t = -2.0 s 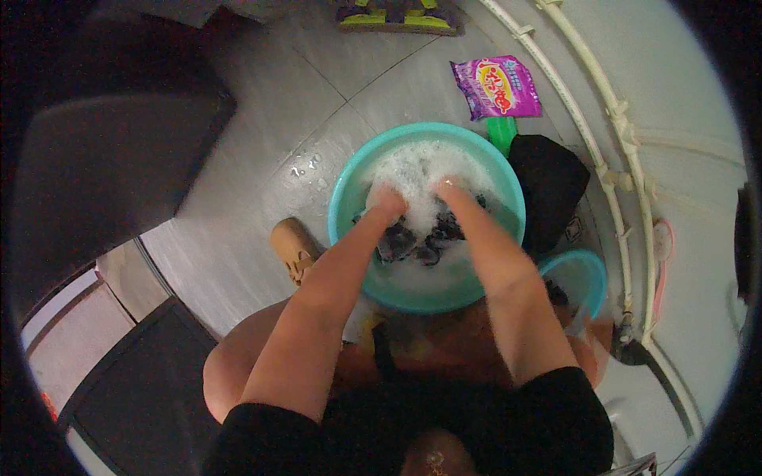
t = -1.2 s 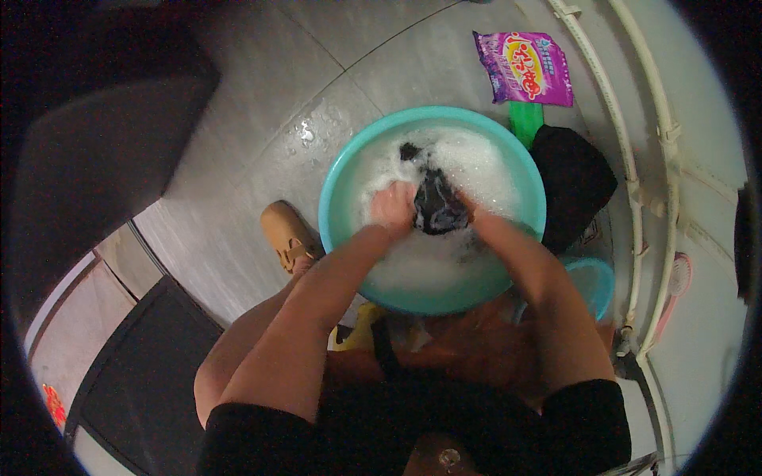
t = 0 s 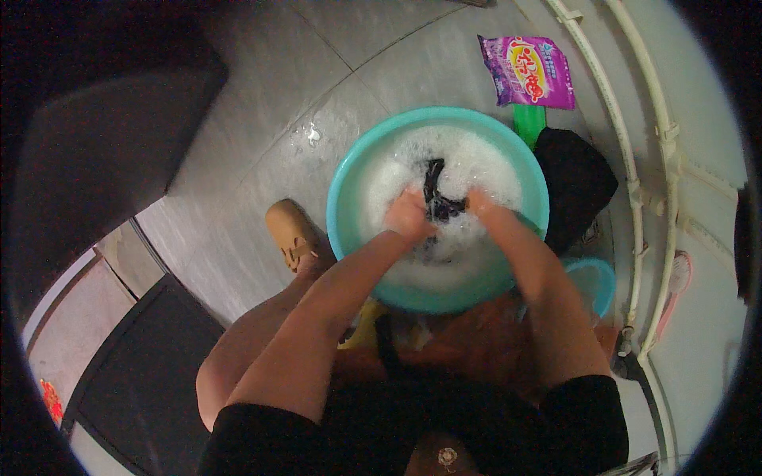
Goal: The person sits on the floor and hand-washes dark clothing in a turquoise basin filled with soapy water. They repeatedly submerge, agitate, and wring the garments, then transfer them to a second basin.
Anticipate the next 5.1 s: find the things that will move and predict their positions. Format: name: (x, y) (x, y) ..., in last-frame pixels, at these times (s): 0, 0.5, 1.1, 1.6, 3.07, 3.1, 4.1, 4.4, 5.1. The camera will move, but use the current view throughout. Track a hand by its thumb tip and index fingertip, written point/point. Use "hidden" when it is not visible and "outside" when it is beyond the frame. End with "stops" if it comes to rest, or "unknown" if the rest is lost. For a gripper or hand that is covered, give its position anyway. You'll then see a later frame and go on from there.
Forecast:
black garment with white stripes: (439, 200) (449, 178) (447, 220) (448, 205) (446, 213) (443, 212) (441, 193) (432, 223) (441, 192)
left hand: (434, 231)/(420, 203) (448, 220)/(446, 183) (427, 230)/(417, 185) (440, 194)/(423, 155) (448, 238)/(438, 194) (443, 234)/(425, 189) (458, 238)/(473, 208) (433, 249)/(408, 183) (433, 183)/(422, 146)
right hand: (463, 209)/(462, 201) (467, 128)/(464, 133) (446, 202)/(455, 184) (462, 163)/(457, 141) (459, 191)/(466, 158) (455, 197)/(462, 161) (468, 148)/(479, 129) (444, 204)/(449, 172) (464, 135)/(462, 126)

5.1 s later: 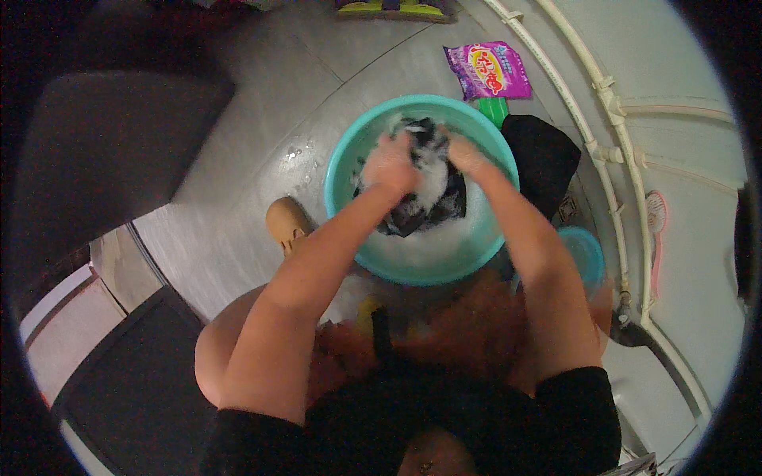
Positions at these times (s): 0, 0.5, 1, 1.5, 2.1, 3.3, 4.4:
black garment with white stripes: (424, 184) (417, 212) (414, 193) (419, 203) (414, 215) stops
left hand: (416, 173)/(405, 143) (408, 234)/(397, 179) (406, 185)/(395, 181) (422, 227)/(407, 168) (408, 193)/(394, 180) (393, 201)/(383, 192) (411, 197)/(402, 198)
right hand: (440, 133)/(439, 130) (420, 199)/(428, 172) (419, 156)/(429, 149) (441, 190)/(443, 158) (429, 157)/(436, 147) (421, 174)/(426, 157) (419, 171)/(422, 161)

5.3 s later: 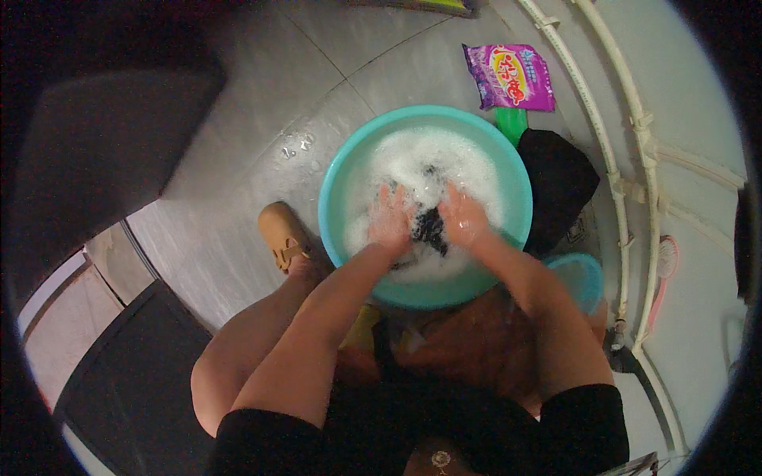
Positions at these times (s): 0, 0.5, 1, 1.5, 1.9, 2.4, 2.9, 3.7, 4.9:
black garment with white stripes: (427, 226) (424, 202) (426, 217) (427, 227) (436, 215) (425, 253) (440, 242) (451, 225) (450, 239)
left hand: (411, 233)/(409, 193) (409, 183)/(399, 165) (424, 246)/(402, 187) (403, 215)/(397, 200) (422, 196)/(405, 189) (449, 240)/(428, 204) (395, 177)/(425, 197) (434, 213)/(447, 211) (425, 180)/(436, 176)
right hand: (448, 215)/(440, 190) (440, 149)/(440, 141) (449, 213)/(442, 172) (442, 177)/(445, 164) (458, 196)/(460, 187) (470, 236)/(484, 208) (484, 261)/(474, 235) (497, 217)/(489, 185) (470, 186)/(472, 173)

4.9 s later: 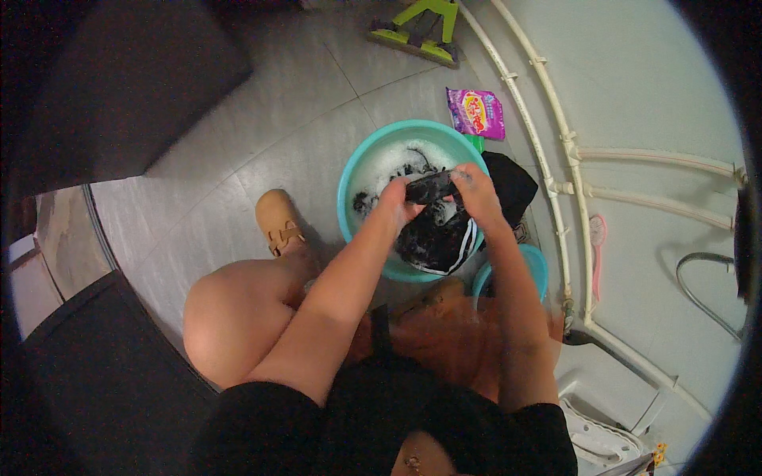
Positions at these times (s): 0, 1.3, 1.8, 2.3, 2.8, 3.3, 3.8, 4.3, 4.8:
black garment with white stripes: (433, 223) (411, 211) (440, 188) (412, 193) (416, 190) (421, 177) (400, 182) (414, 206) (426, 194)
left hand: (411, 181)/(418, 180) (385, 183)/(369, 176) (439, 168)/(458, 189) (417, 190)/(424, 191) (402, 169)/(423, 173) (420, 165)/(443, 190) (409, 192)/(417, 195) (434, 244)/(419, 228) (416, 165)/(432, 182)
right hand: (455, 176)/(456, 168) (438, 231)/(444, 214) (481, 187)/(489, 173) (430, 171)/(431, 169) (448, 190)/(450, 188) (444, 192)/(466, 174) (423, 190)/(423, 187) (435, 179)/(428, 179) (405, 207)/(420, 193)

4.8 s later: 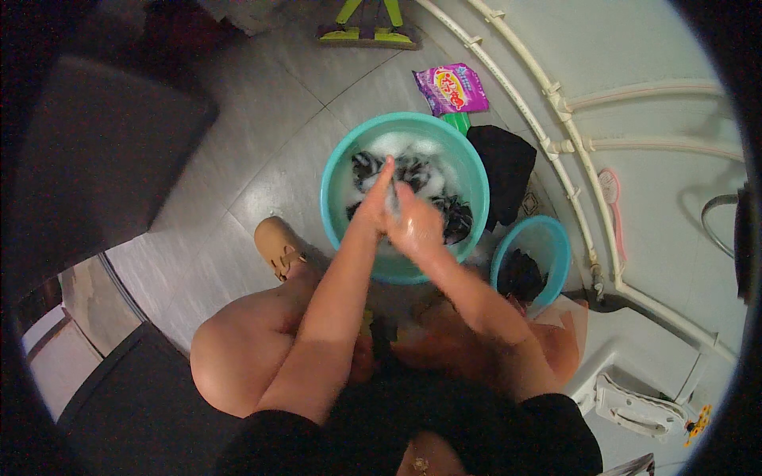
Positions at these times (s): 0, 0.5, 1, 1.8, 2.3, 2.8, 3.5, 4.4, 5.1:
black garment with white stripes: (407, 188) (400, 196) (412, 212) (391, 193) (403, 207) (409, 193) (404, 201) (395, 215) (417, 221)
left hand: (389, 161)/(413, 173) (377, 197)/(387, 198) (403, 196)/(395, 190) (399, 198)/(396, 201) (441, 217)/(420, 216) (392, 162)/(412, 177) (405, 194)/(385, 186) (390, 187)/(397, 190) (430, 202)/(427, 190)
right hand: (385, 208)/(399, 189) (380, 196)/(381, 180) (443, 170)/(438, 162) (403, 172)/(404, 159) (421, 172)/(428, 166) (380, 207)/(385, 189) (410, 169)/(414, 168) (398, 180)/(397, 171) (441, 164)/(433, 164)

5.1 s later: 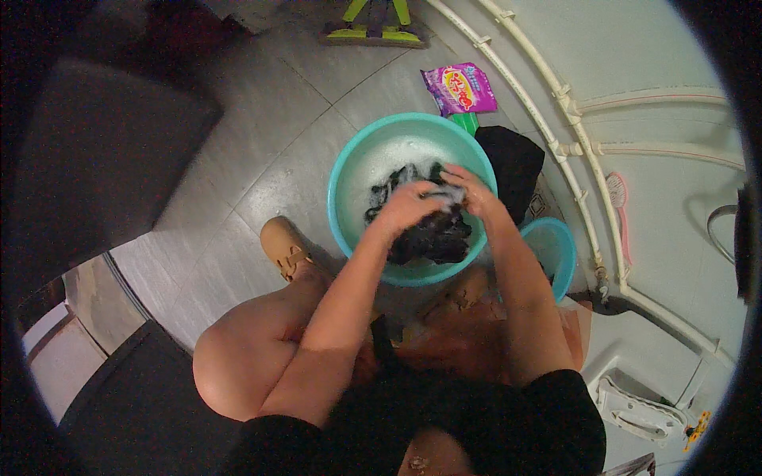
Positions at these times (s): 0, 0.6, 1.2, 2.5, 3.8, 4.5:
black garment with white stripes: (425, 221) (418, 202) (416, 210) (408, 196) (404, 189) (405, 199)
left hand: (438, 203)/(436, 191) (395, 167)/(399, 173) (417, 181)/(405, 174) (387, 191)/(397, 181) (405, 182)/(414, 179) (415, 204)/(411, 199)
right hand: (449, 164)/(441, 163) (371, 213)/(371, 186) (432, 173)/(437, 160) (385, 188)/(382, 178) (420, 169)/(433, 152) (413, 172)/(429, 143)

